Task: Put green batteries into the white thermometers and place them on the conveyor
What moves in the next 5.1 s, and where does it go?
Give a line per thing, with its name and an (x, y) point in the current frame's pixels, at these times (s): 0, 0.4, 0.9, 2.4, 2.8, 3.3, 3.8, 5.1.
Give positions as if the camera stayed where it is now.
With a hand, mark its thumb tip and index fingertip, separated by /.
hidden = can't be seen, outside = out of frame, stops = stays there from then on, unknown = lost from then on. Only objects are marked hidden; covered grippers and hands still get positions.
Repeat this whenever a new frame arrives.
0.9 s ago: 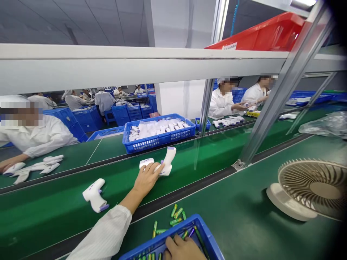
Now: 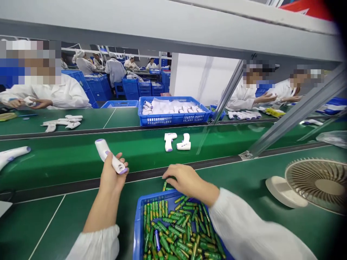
white thermometer: (110, 156) (134, 164) (151, 170) (150, 170) (142, 175) (128, 158) stops
white thermometer: (11, 155) (11, 155) (11, 155) (11, 155) (11, 155) (11, 155) (75, 157) (130, 180)
green battery: (165, 186) (156, 174) (155, 195) (157, 191) hidden hidden hidden hidden
left hand: (114, 152)/(122, 155) (134, 160)/(143, 161) (151, 167)/(158, 175) (155, 168)/(161, 174) (155, 167)/(158, 174) (128, 148)/(123, 150) (94, 152)/(96, 155) (144, 162)/(149, 171)
right hand: (168, 181)/(163, 182) (160, 178)/(157, 180) (163, 199)/(154, 197) (160, 200)/(157, 185) (164, 188)/(161, 189) (164, 192)/(162, 199) (150, 228)/(149, 229) (162, 250)/(168, 245)

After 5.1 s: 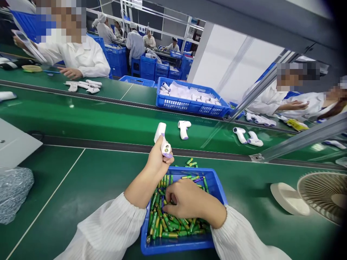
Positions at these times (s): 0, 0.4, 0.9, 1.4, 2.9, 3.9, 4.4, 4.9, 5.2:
white thermometer: (162, 139) (168, 137) (185, 140) (183, 142) (194, 124) stops
white thermometer: (6, 96) (6, 96) (6, 96) (6, 96) (6, 96) (6, 96) (6, 96) (110, 102) (154, 106)
green battery: hidden (185, 157) (186, 165) hidden hidden hidden hidden hidden hidden
green battery: hidden hidden hidden hidden hidden hidden hidden (166, 159) (167, 144)
green battery: hidden hidden hidden hidden hidden hidden hidden (171, 160) (174, 144)
left hand: (163, 135)/(166, 144) (170, 135)/(172, 145) (185, 142)/(184, 152) (184, 144)/(182, 157) (232, 177)/(224, 170) (250, 204)/(240, 198) (159, 117)/(157, 116) (109, 113)/(107, 113) (150, 124)/(155, 127)
right hand: (167, 210)/(172, 208) (186, 159)/(180, 152) (187, 167)/(190, 157) (184, 159)/(182, 159) (164, 190)/(160, 182) (161, 188)/(154, 182) (167, 184)/(157, 185) (173, 168)/(169, 165) (174, 151)/(171, 148)

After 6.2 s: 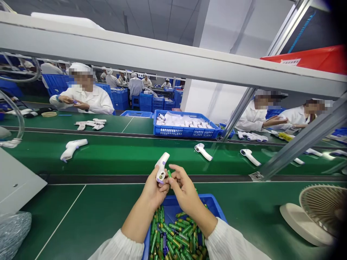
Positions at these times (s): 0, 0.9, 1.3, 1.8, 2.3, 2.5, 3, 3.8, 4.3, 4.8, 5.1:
white thermometer: (162, 166) (161, 165) (164, 164) (231, 159) stops
white thermometer: (73, 148) (73, 148) (73, 148) (73, 148) (113, 155) (140, 159) (164, 163) (156, 166) (161, 166) (163, 165) (158, 155)
green battery: hidden hidden hidden hidden (157, 192) (168, 180) (163, 177) (157, 174) hidden hidden hidden
green battery: hidden hidden hidden hidden hidden hidden hidden (160, 193) (166, 180) hidden hidden
left hand: (159, 166)/(165, 170) (163, 164)/(167, 171) (166, 166)/(168, 173) (148, 151)/(146, 154) unknown
right hand: (171, 178)/(168, 167) (172, 180)/(165, 167) (169, 178)/(166, 176) (161, 197)/(165, 206) (158, 198)/(161, 206) (168, 183)/(170, 191) (167, 180)/(173, 190) (161, 199)/(157, 195) (171, 182)/(165, 177) (170, 178)/(167, 177) (169, 181)/(166, 174)

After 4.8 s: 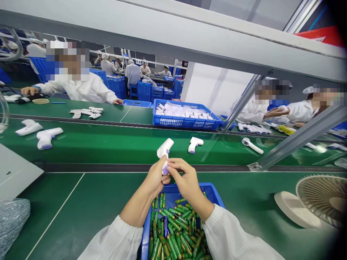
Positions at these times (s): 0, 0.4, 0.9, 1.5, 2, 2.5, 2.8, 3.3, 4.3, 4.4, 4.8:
white thermometer: (165, 153) (159, 143) (244, 146) stops
white thermometer: (48, 136) (48, 136) (75, 130) (123, 131) (179, 166) (173, 161) (175, 163) (168, 164) (159, 162) (155, 156) (152, 155)
blue battery: hidden hidden hidden (166, 221) (171, 218) (168, 187) (173, 184) (162, 177) (163, 178) stops
blue battery: hidden hidden hidden (169, 230) (169, 230) (169, 230) (169, 230) (166, 235) (173, 176) (178, 172) (169, 177)
left hand: (166, 154)/(169, 164) (162, 145)/(160, 152) (76, 137)/(64, 138) (111, 135)/(115, 134) (162, 158)/(166, 162) (165, 159)/(170, 163) (166, 160)/(171, 164) (161, 159)/(168, 165) (159, 159)/(165, 162) (159, 160)/(162, 159) (151, 160)/(154, 156)
right hand: (170, 167)/(166, 167) (168, 170)/(165, 163) (165, 172)/(162, 177) (166, 219)/(165, 219) (174, 221)/(174, 217) (172, 191)/(169, 193) (174, 185)/(180, 187) (169, 242)/(171, 239) (176, 179)/(171, 172) (178, 176)/(174, 167) (168, 180)/(168, 178)

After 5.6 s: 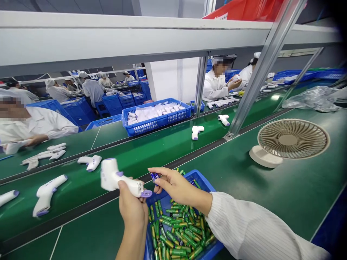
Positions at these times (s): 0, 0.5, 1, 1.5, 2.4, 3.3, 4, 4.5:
white thermometer: (120, 181) (139, 175) (137, 179) (131, 183) (152, 149) stops
white thermometer: (49, 194) (49, 194) (49, 194) (49, 194) (49, 194) (130, 173) (132, 172) (132, 177)
blue battery: (154, 176) (152, 182) (150, 188) (150, 189) hidden hidden hidden hidden
blue battery: (156, 177) (155, 179) (153, 183) (151, 185) hidden hidden hidden hidden
green battery: hidden hidden hidden hidden hidden (166, 189) (156, 191) (153, 193)
left hand: (121, 181)/(130, 179) (139, 174)/(150, 175) (141, 174)/(152, 176) (140, 173)/(153, 180) (147, 149)/(145, 153) (139, 171)/(147, 172) (144, 173)/(151, 171) (144, 172)/(155, 176)
right hand: (154, 181)/(147, 171) (153, 192)/(145, 195) (155, 184)/(153, 182) (150, 202)/(141, 185) (165, 168)/(162, 173) (161, 193)/(166, 189) (153, 195)/(161, 191) (155, 192)/(157, 193)

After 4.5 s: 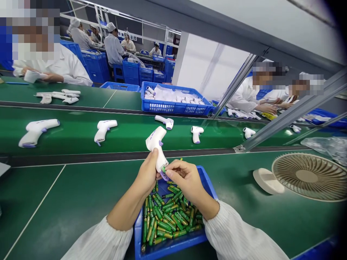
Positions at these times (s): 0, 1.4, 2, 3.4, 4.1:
white thermometer: (158, 148) hidden hidden (93, 174) (93, 174)
white thermometer: (105, 130) (130, 129) (101, 143) (158, 155) (152, 154)
left hand: (159, 148)/(164, 156) (131, 137)/(121, 135) (118, 149)/(114, 156) (156, 151)/(163, 163) (150, 150)/(159, 158)
right hand: (167, 170)/(166, 172) (159, 196)/(160, 197) (157, 182)/(154, 180) (163, 175)/(171, 175) (170, 176)/(167, 173)

